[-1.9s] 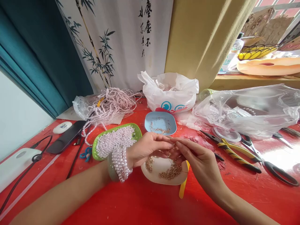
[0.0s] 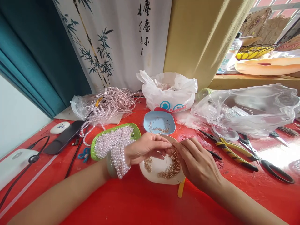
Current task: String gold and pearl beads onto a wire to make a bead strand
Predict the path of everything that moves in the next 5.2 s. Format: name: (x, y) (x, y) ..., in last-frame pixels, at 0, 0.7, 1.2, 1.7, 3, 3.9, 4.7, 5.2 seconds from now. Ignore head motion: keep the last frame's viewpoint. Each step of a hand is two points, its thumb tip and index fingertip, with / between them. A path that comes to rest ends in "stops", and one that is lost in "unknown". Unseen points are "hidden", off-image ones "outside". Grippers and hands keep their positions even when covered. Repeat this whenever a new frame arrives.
right hand: (179, 150)/(172, 150) (179, 149)/(178, 158) (179, 151)/(176, 156) (177, 151)/(176, 156) (178, 149)/(176, 155) (180, 145)/(174, 154) (179, 146)/(174, 147) (179, 145)/(174, 148)

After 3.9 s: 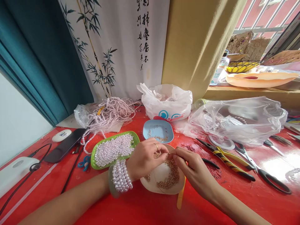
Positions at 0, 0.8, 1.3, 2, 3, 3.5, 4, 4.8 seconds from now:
black-handled pliers: (210, 163) (210, 163) (210, 163) (210, 163) (210, 163) (210, 163) (210, 163) (193, 162)
right hand: (176, 154)/(171, 163) (176, 154)/(171, 156) (175, 154)/(171, 157) (176, 157)/(170, 157) (177, 163)/(174, 161) (178, 159)/(176, 164) (175, 160)/(173, 161) (191, 157)/(192, 151)

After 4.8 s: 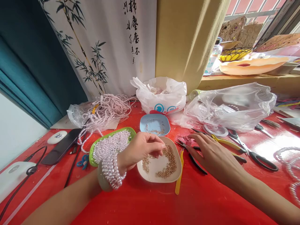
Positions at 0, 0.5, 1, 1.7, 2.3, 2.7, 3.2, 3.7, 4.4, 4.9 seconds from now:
black-handled pliers: (190, 150) (196, 148) (190, 173) (192, 160) (192, 159) (190, 159) (190, 168) (190, 177) (191, 180) (215, 150)
thin beading wire: (165, 147) (164, 145) (167, 148) (175, 164) (176, 162) (174, 157) (171, 151) (172, 152) (172, 153) (171, 151)
left hand: (165, 147)/(164, 149) (162, 144)/(161, 147) (166, 148)/(163, 150) (170, 164)/(170, 166) (171, 162)/(170, 165) (170, 158)/(169, 162) (169, 151)/(166, 153) (171, 153)/(168, 157) (171, 154)/(170, 158) (171, 152)/(168, 154)
right hand: (188, 146)/(189, 140) (197, 153)/(197, 144) (193, 184)/(179, 168) (203, 178)/(179, 155) (208, 172)/(189, 172) (204, 171)/(183, 164) unknown

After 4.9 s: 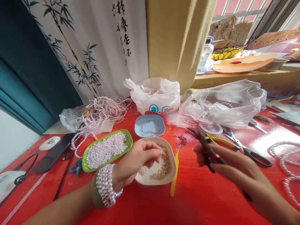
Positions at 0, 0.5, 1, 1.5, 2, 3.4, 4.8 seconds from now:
black-handled pliers: (206, 148) (226, 150) (221, 167) stops
yellow and black pliers: (216, 139) (216, 139) (216, 139) (211, 139) (217, 139) (247, 130) (267, 81)
left hand: (163, 153)/(160, 155) (160, 147)/(159, 149) (174, 151)/(171, 146) (213, 146)/(206, 135) (241, 118)/(238, 126) (225, 87)/(211, 80) (199, 87)/(195, 82)
right hand: (210, 161)/(198, 154) (233, 158)/(231, 150) (226, 167)/(223, 160) (215, 148)/(215, 146) (222, 145)/(218, 142) (263, 135)/(250, 143) (274, 77)/(274, 83)

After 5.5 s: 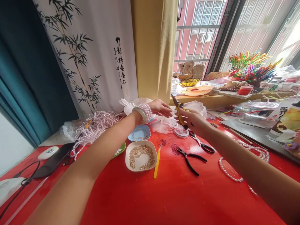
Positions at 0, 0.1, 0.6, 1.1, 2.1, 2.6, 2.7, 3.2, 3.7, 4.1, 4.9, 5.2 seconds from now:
yellow and black pliers: (180, 111) (182, 110) (174, 112) (175, 112) (171, 117) (172, 132) (172, 134) (168, 132) (161, 128) stops
thin beading wire: hidden hidden hidden hidden hidden hidden hidden (147, 120) (157, 119) (152, 122) (155, 121) (157, 112)
left hand: (172, 113)/(172, 112) (171, 109)/(170, 110) (171, 107)/(170, 107) (170, 107)/(170, 107) (169, 112)/(168, 112) (156, 105)/(156, 104) (154, 102)/(154, 100) (149, 116)/(149, 116) (143, 131)/(145, 134) (141, 138)/(143, 138) (141, 139)/(143, 139) (147, 140)/(151, 139)
right hand: (178, 109)/(179, 112) (180, 108)/(180, 112) (176, 111)/(174, 115) (176, 112)/(173, 114) (170, 116)/(170, 121) unknown

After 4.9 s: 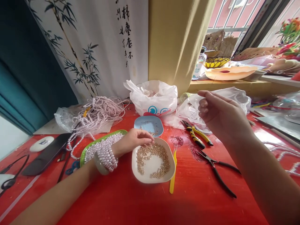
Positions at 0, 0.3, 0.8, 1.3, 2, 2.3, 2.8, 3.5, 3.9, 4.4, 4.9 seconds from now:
thin beading wire: (177, 117) (187, 103) (189, 119) (163, 134) (155, 135) (155, 136) (151, 134) (153, 132) (154, 132) (150, 132) (151, 133)
left hand: (153, 141)/(155, 139) (164, 146)/(169, 143) (158, 143)/(165, 141) (160, 143)/(160, 143) (157, 139)/(156, 139) (157, 139)/(154, 139) (149, 132)/(152, 131) (151, 134)/(150, 134) (153, 134)/(155, 136) (151, 133)/(151, 132) (151, 134)/(150, 131)
right hand: (205, 94)/(201, 93) (196, 97)/(190, 97) (208, 94)/(207, 92) (171, 118)/(161, 116) (156, 133)/(156, 138) (157, 134)/(156, 138) (154, 136)/(153, 142) (158, 129)/(158, 134) (156, 130)/(156, 135) (154, 133)/(154, 140) (153, 137)/(155, 141)

